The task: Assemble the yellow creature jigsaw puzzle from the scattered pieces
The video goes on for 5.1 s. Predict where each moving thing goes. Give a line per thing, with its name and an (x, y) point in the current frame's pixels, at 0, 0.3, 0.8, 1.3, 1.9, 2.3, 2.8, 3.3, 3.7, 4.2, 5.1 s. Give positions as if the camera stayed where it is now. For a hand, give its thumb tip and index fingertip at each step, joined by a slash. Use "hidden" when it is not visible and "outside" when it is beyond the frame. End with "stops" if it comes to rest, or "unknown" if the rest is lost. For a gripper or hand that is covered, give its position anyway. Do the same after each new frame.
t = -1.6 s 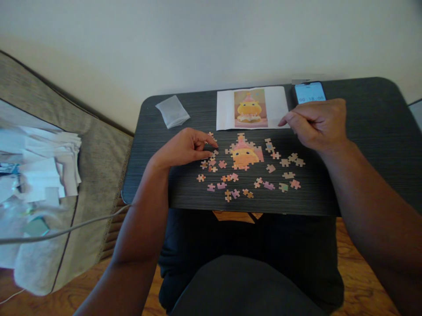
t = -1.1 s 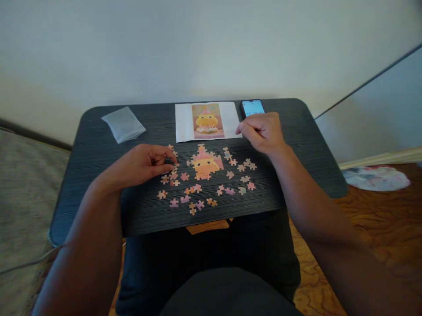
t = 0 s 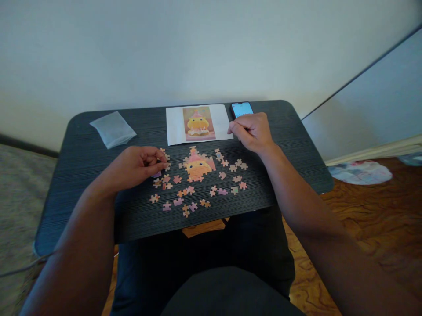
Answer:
left hand: (168, 167)/(163, 167) (168, 168)/(166, 164) (167, 169)/(165, 163) (168, 168)/(165, 164) (172, 176)/(163, 167) (177, 179)/(159, 169) (177, 175)/(160, 169) (175, 170)/(161, 170) stops
right hand: (230, 125)/(232, 137) (228, 126)/(231, 138) (227, 126)/(232, 140) (227, 127)/(231, 140) (226, 127)/(230, 140) (227, 128)/(229, 140) (227, 133)/(229, 143) (244, 175)/(246, 173) (238, 184)/(245, 179) (237, 181)/(238, 181) (247, 181)/(245, 177)

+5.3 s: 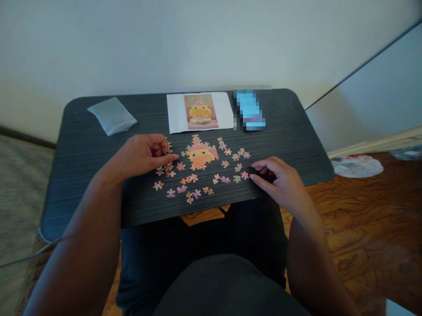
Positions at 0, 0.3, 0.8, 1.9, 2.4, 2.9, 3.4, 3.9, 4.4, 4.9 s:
left hand: (177, 159)/(164, 157) (178, 158)/(164, 158) (178, 159)/(163, 157) (177, 158)/(164, 158) (177, 158)/(164, 159) (177, 157)/(163, 158) (171, 149)/(158, 152) (169, 162)/(174, 160) (182, 170)/(183, 165) (182, 170)/(185, 163)
right hand: (252, 175)/(252, 168) (248, 178)/(247, 170) (247, 177)/(246, 173) (238, 172)/(241, 168) (238, 171)/(240, 166) (247, 171)/(245, 169) (248, 171)/(248, 171) stops

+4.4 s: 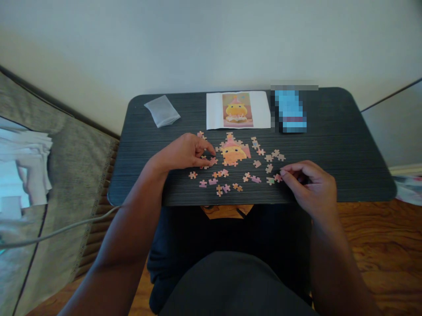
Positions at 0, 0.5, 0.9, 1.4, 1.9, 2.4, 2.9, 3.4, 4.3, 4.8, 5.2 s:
pink jigsaw piece: (214, 161) (214, 161) (213, 162) (213, 162) (212, 160) (261, 156) (251, 156) (248, 159) stops
left hand: (215, 164)/(216, 159) (215, 163)/(217, 157) (214, 164)/(212, 162) (213, 165)/(211, 162) (209, 163)/(211, 161) (220, 151)/(216, 153) (235, 164)/(247, 162) (235, 166)/(248, 164) (235, 166)/(246, 166) (232, 164)/(247, 165) (211, 140)/(220, 136)
right hand: (282, 173)/(282, 174) (282, 172)/(282, 175) (283, 172)/(282, 175) (255, 171)/(254, 171) (213, 163)/(216, 164) (262, 155)/(269, 158) (256, 157)/(252, 158) (253, 157)/(252, 159) (251, 161)/(249, 162) (262, 156)/(261, 158) (280, 157)/(278, 158)

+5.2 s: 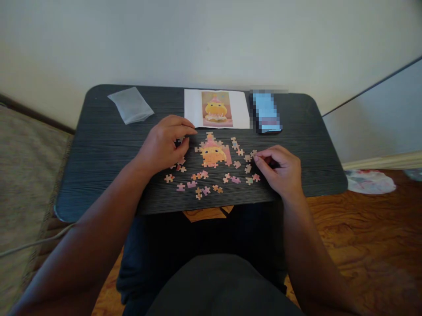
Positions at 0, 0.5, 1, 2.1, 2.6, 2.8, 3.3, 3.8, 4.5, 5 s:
orange jigsaw piece: (196, 176) (196, 176) (196, 176) (196, 176) (196, 176) (196, 176) (197, 176) (199, 178) (199, 176) (234, 179)
left hand: (189, 140)/(199, 136) (186, 140)/(189, 140) (182, 138)/(189, 138) (179, 134)/(182, 135) (186, 140)/(186, 141) (196, 174)/(197, 167) (197, 177)/(197, 176) (195, 174)/(195, 178) (195, 174)/(194, 177) (202, 170)/(201, 173)
right hand: (257, 158)/(256, 158) (253, 159)/(249, 155) (261, 156)/(255, 151) (266, 161)/(263, 159) (264, 161)/(262, 159) (264, 161)/(262, 159) (264, 161)/(262, 158) (264, 161)/(262, 159) (201, 181)/(202, 176) (234, 180)/(239, 183)

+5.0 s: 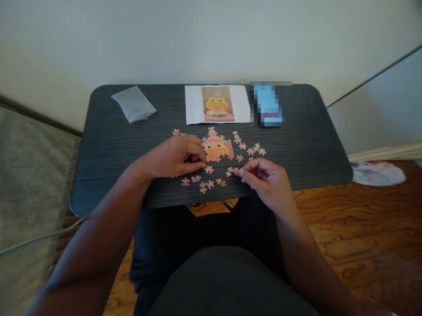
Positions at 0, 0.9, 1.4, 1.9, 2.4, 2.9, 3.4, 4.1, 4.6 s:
orange jigsaw piece: (237, 172) (226, 158) (228, 158) (230, 156) (226, 157) stops
left hand: (205, 164)/(205, 168) (228, 165)/(226, 160) (227, 162)/(228, 160) (223, 158)/(218, 160) (224, 158)/(219, 160) (224, 160)/(220, 159) (223, 162)/(217, 162) (224, 159)/(216, 163) (222, 158)/(215, 164)
right hand: (237, 173)/(242, 176) (226, 159)/(227, 149) (230, 160)/(231, 156) (240, 157)/(236, 157) (232, 157)/(231, 157) (232, 156)/(232, 156) (233, 158)/(228, 157) stops

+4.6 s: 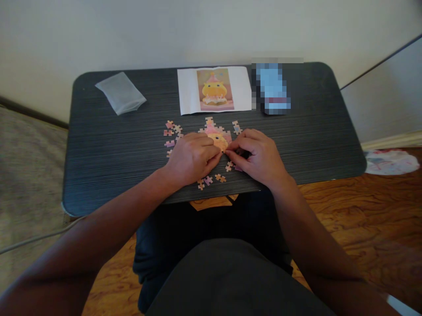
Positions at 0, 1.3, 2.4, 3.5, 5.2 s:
left hand: (221, 151)/(214, 158) (191, 134)/(195, 131) (180, 125)/(184, 124) (180, 123)/(182, 125) (172, 122)/(176, 119)
right hand: (230, 152)/(229, 153) (250, 149)/(244, 143) (242, 134)/(236, 126) (243, 131)/(240, 124) unknown

